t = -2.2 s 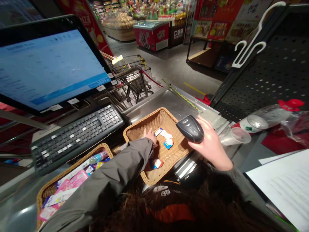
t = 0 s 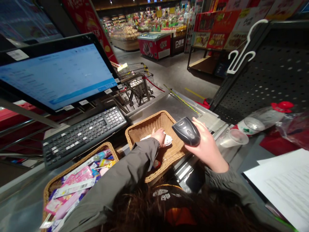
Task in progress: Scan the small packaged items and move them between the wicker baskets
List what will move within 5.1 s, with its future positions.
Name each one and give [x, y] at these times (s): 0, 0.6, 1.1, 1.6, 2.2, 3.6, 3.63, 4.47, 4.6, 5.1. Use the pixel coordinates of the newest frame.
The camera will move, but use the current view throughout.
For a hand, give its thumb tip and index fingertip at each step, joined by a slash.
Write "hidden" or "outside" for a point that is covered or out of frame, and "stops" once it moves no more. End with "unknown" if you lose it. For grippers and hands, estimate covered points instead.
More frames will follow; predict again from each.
black handheld barcode scanner: [186, 131] [144, 153] [67, 211] outside outside [104, 199] [107, 197] [174, 134] [178, 130] [182, 125]
red, white and blue candy egg: [167, 140] [110, 119] [31, 153] [17, 165] [25, 170] [94, 225] stops
left hand: [165, 146]/[165, 137] [106, 128]/[99, 121] [30, 167]/[8, 161] [11, 183]/outside [19, 188]/[4, 182] outside/[88, 207] outside/[89, 207] [151, 143]/[153, 139] [154, 142]/[157, 137] [165, 142]/[168, 137]
right hand: [184, 141]/[185, 126] [143, 166]/[137, 145] [79, 221]/[48, 209] outside outside/[44, 229] [110, 213]/[100, 197] [112, 210]/[102, 193] [173, 144]/[173, 126] [176, 140]/[177, 123] [181, 133]/[181, 117]

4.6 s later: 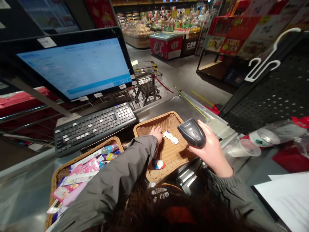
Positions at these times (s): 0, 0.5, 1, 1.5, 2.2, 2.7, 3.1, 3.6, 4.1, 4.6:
black handheld barcode scanner: [192, 133] [195, 128] [194, 127] [194, 128] [192, 134] [139, 174] [100, 209] [94, 213] [106, 198] [120, 187]
pink and white paddle-shaped candy pack: [171, 138] [171, 138] [171, 138] [173, 142] [166, 112] [96, 136] [39, 168] [36, 171] [75, 187] [96, 194]
left hand: [160, 142]/[163, 137] [171, 143]/[174, 139] [169, 139]/[169, 136] [167, 147]/[169, 141] [155, 120]/[157, 112] [99, 141]/[96, 131] [57, 169]/[51, 155] [49, 177]/[41, 167] [74, 196]/[74, 183] [92, 208]/[92, 188]
right hand: [189, 143]/[191, 126] [193, 136]/[195, 121] [191, 135]/[193, 120] [191, 136]/[194, 121] [184, 145]/[191, 123] [140, 187]/[132, 169] [107, 220]/[89, 203] [104, 224]/[83, 208] [114, 213]/[101, 197] [125, 201]/[116, 184]

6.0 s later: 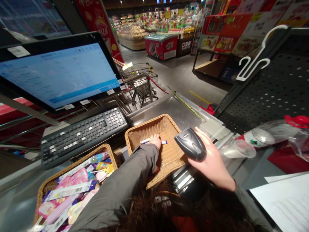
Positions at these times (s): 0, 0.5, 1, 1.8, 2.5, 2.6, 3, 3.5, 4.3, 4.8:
black handheld barcode scanner: [191, 144] [189, 143] [188, 145] [162, 159] [76, 220] [69, 226] outside [78, 220] [124, 180] [167, 158]
white stick packet with purple ends: [160, 142] hidden hidden [132, 121] [18, 163] [11, 167] [11, 175] [51, 191] [55, 203] hidden
right hand: [188, 153]/[189, 135] [186, 152]/[190, 132] [185, 155]/[188, 135] [159, 172]/[157, 150] [88, 230]/[59, 218] outside/[51, 224] outside/[51, 230] outside/[71, 219] [127, 193]/[121, 174] [165, 169]/[165, 149]

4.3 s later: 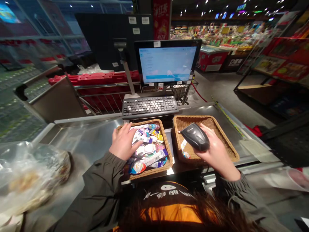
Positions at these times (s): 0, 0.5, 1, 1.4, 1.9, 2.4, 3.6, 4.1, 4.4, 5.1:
black handheld barcode scanner: [195, 137] [230, 138] [242, 136] [244, 135] [246, 137] [229, 138] [181, 150] [176, 149] [173, 150] [198, 140]
white stick packet with purple ends: [207, 135] [207, 135] [212, 137] [214, 138] [225, 130] [245, 103] [129, 127] [120, 140] [117, 140] hidden
left hand: [141, 140]/[137, 130] [192, 141]/[188, 135] [196, 142]/[194, 139] [195, 142]/[192, 140] [201, 131]/[201, 132] [183, 115]/[184, 118] [137, 125]/[133, 131] [129, 135]/[129, 138] [131, 143]/[131, 146] [140, 159]/[143, 151]
right hand: [194, 147]/[194, 133] [225, 146]/[230, 131] [237, 143]/[244, 129] [238, 142]/[246, 128] [239, 144]/[247, 130] [224, 147]/[230, 129] [181, 160]/[176, 144] [177, 159]/[172, 147] [174, 160]/[168, 144] [196, 149]/[197, 133]

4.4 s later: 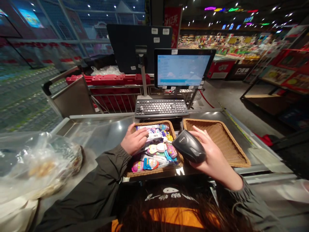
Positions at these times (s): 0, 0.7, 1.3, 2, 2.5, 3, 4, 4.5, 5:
black handheld barcode scanner: [189, 146] [213, 139] [248, 142] [254, 137] [249, 133] [250, 133] stops
red, white and blue candy egg: [193, 158] [193, 158] [193, 158] [193, 158] [197, 160] hidden hidden [195, 149] [204, 145]
left hand: [147, 139]/[146, 142] [154, 155]/[157, 147] [193, 138]/[193, 133] [200, 144]/[200, 141] [200, 161]/[202, 160] unknown
right hand: [190, 156]/[185, 141] [210, 149]/[211, 133] [241, 150]/[250, 134] [246, 144]/[255, 129] [242, 140]/[251, 125] [242, 141]/[251, 126] stops

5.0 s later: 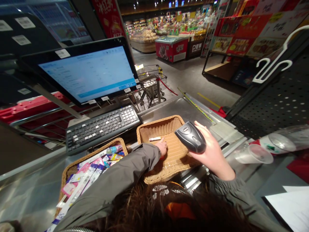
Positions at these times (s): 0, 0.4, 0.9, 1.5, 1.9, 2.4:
black handheld barcode scanner: [191, 137] [198, 138] [184, 151] [125, 188] [105, 202] [109, 197]
red, white and blue candy egg: [167, 149] [171, 144] [145, 127] [102, 137] [87, 147] [98, 164]
left hand: [165, 151]/[165, 152] [167, 150]/[171, 142] [140, 139]/[142, 122] [93, 152]/[90, 135] [73, 165]/[71, 147] [86, 181]/[89, 164]
right hand: [187, 148]/[189, 128] [192, 148]/[196, 128] [179, 161]/[180, 137] [130, 200]/[114, 185] [112, 213]/[93, 202] [114, 211]/[101, 197]

